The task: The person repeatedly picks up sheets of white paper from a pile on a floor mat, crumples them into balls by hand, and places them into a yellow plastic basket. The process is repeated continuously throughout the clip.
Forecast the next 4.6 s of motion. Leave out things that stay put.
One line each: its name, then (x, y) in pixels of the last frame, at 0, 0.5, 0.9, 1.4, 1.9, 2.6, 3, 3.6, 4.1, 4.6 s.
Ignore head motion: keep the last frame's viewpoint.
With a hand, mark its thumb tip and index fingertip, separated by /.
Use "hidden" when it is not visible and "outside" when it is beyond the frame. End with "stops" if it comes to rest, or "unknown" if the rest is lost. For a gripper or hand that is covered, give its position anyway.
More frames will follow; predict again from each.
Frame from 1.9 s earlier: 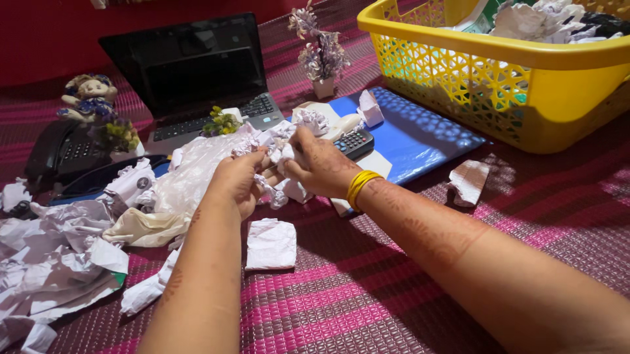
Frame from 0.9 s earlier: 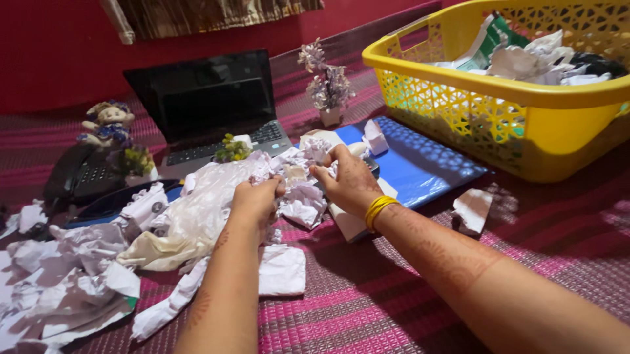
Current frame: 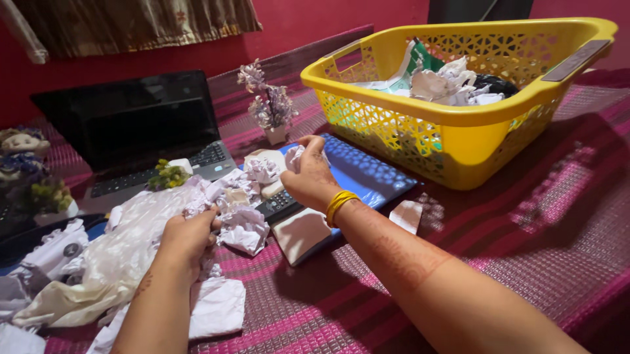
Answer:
small crumpled white paper ball: (296, 157) (343, 90) (437, 29) hidden hidden hidden hidden hidden hidden hidden
bunch of crumpled white paper scraps: (202, 205) (201, 204) (200, 207) (209, 198) (183, 211) (227, 223) (208, 248) (205, 261) (211, 261) (212, 263)
left hand: (215, 210)/(216, 225) (210, 211)/(214, 224) (214, 209)/(216, 223) (216, 186)/(205, 188) (155, 193)/(171, 184) (161, 231)/(165, 217) (178, 268)/(177, 265) (166, 284)/(161, 270) (160, 250)/(164, 241) (180, 264)/(181, 254)
right hand: (284, 171)/(302, 143) (340, 103)/(342, 81) (388, 70)/(404, 45) (287, 145)/(290, 140) (194, 230)/(208, 233) (233, 213)/(225, 208) (214, 225)/(219, 222) (197, 278)/(218, 235) (206, 280)/(214, 262) (209, 279)/(205, 255)

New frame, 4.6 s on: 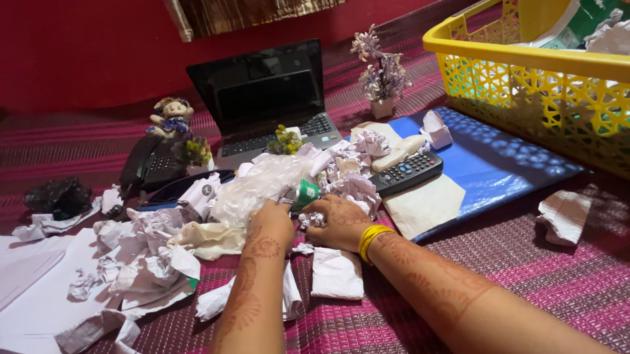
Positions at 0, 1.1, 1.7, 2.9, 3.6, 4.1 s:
bunch of crumpled white paper scraps: (312, 219) (298, 222) (292, 211) (357, 164) (357, 156) (348, 158)
left hand: (284, 215)/(285, 207) (284, 226)/(286, 215) (284, 213)/(285, 206) (341, 161)/(347, 169) (338, 137)/(354, 143) (322, 138)/(334, 140)
right hand: (309, 233)/(306, 211) (304, 229)/(303, 204) (297, 233)/(297, 207) (359, 149)/(356, 154) (346, 142)/(361, 148) (361, 141)/(358, 136)

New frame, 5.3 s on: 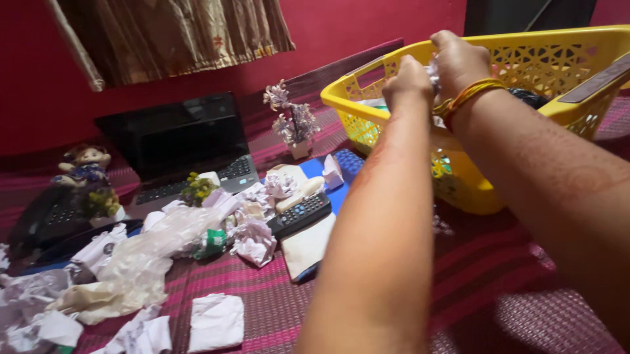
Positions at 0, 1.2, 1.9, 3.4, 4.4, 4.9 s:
bunch of crumpled white paper scraps: (433, 75) (457, 112) (457, 112) hidden hidden hidden
folded square of white paper: (217, 322) hidden (217, 283) (354, 111) hidden hidden
creased white paper scrap: (404, 256) (404, 256) (297, 272) (368, 123) hidden hidden
left hand: (416, 49)/(425, 56) (289, 241)/(280, 229) (229, 274)/(228, 274) (344, 149)/(330, 138) (302, 175)/(299, 173) (262, 208)/(254, 200)
right hand: (434, 33)/(438, 45) (375, 253)/(394, 236) (315, 242)/(313, 238) (357, 100)/(353, 93) (427, 90)/(470, 52) (346, 104)/(336, 105)

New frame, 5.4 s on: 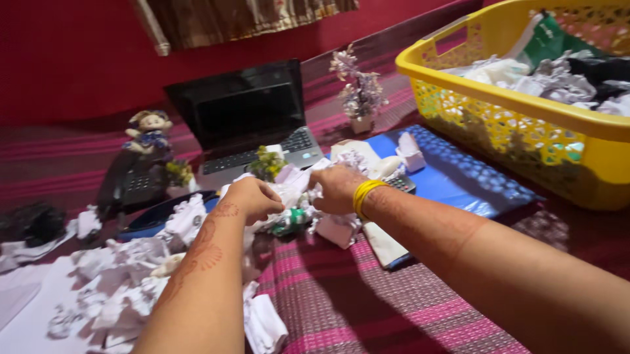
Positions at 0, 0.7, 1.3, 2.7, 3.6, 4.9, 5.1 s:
translucent white plastic bag: (238, 208) (238, 208) (238, 208) (238, 208) (264, 193) (184, 295) (184, 295)
long folded white paper strip: (264, 323) (264, 323) (298, 212) (300, 196) (287, 223) stops
large crumpled white paper wad: (338, 228) (329, 231) (334, 227) hidden hidden (375, 239) (375, 239)
wrinkled white paper piece: hidden hidden hidden hidden (291, 167) (287, 168) (292, 184)
left hand: (281, 212)/(276, 209) (273, 238)/(269, 222) (288, 191)/(261, 184) (299, 195)/(271, 191) (258, 219)/(263, 202) (254, 187)/(247, 170) (251, 190)/(246, 166)
right hand: (318, 205)/(313, 188) (323, 215)/(327, 192) (325, 208)/(332, 197) (307, 196)/(316, 171) (302, 212)/(314, 190) (292, 184)/(297, 161) (298, 195)/(304, 178)

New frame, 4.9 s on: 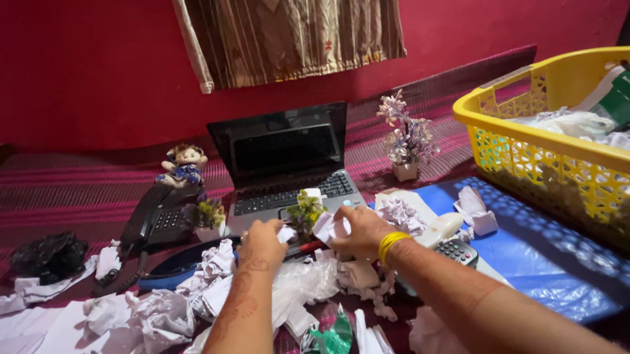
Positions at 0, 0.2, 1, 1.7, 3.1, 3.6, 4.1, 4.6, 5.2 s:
wrinkled white paper piece: (328, 228) (334, 248) (358, 238) (360, 231) (384, 212) (392, 210) (404, 210) (412, 204) (583, 60)
left hand: (288, 246)/(281, 225) (288, 252)/(283, 223) (327, 269)/(329, 261) (325, 254)/(327, 243) (381, 223)/(373, 216) (370, 219)/(378, 218) (392, 207)/(400, 209) (390, 198)/(396, 194) (400, 210)/(406, 205)
right hand: (333, 247)/(338, 220) (342, 264)/(346, 241) (371, 258)/(369, 239) (372, 274)/(385, 251) (385, 214)/(382, 216) (411, 209)/(410, 194) (415, 200)/(418, 191) (433, 197)/(432, 182) (575, 115)/(596, 87)

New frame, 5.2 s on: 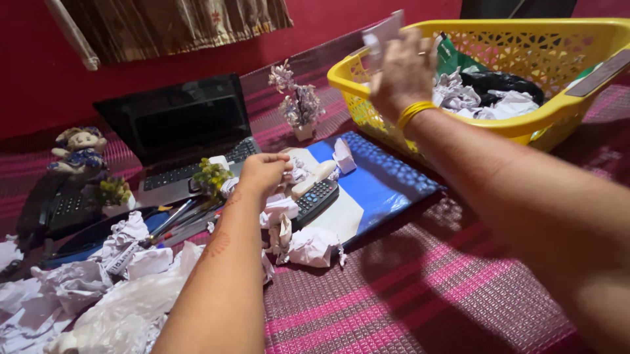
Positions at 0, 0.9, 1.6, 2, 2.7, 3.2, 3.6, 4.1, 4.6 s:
small folded white paper slip: (281, 208) (280, 206) (279, 197) (276, 179) (260, 185) (269, 184) (261, 191) (257, 184) (274, 186)
left hand: (285, 163)/(290, 159) (276, 194)/(278, 188) (278, 203)/(277, 203) (268, 174)/(267, 171) (260, 189)/(252, 169) (272, 195)/(262, 176) (264, 200)/(254, 183) (259, 197)/(242, 185) (265, 190)/(273, 184)
right hand: (385, 78)/(395, 57) (314, 149)/(309, 148) (293, 207)/(286, 192) (288, 179)/(287, 168) (276, 194)/(274, 184) (281, 192)/(280, 183) (272, 206)/(271, 192) (272, 203)/(271, 190) (277, 190)/(283, 174)

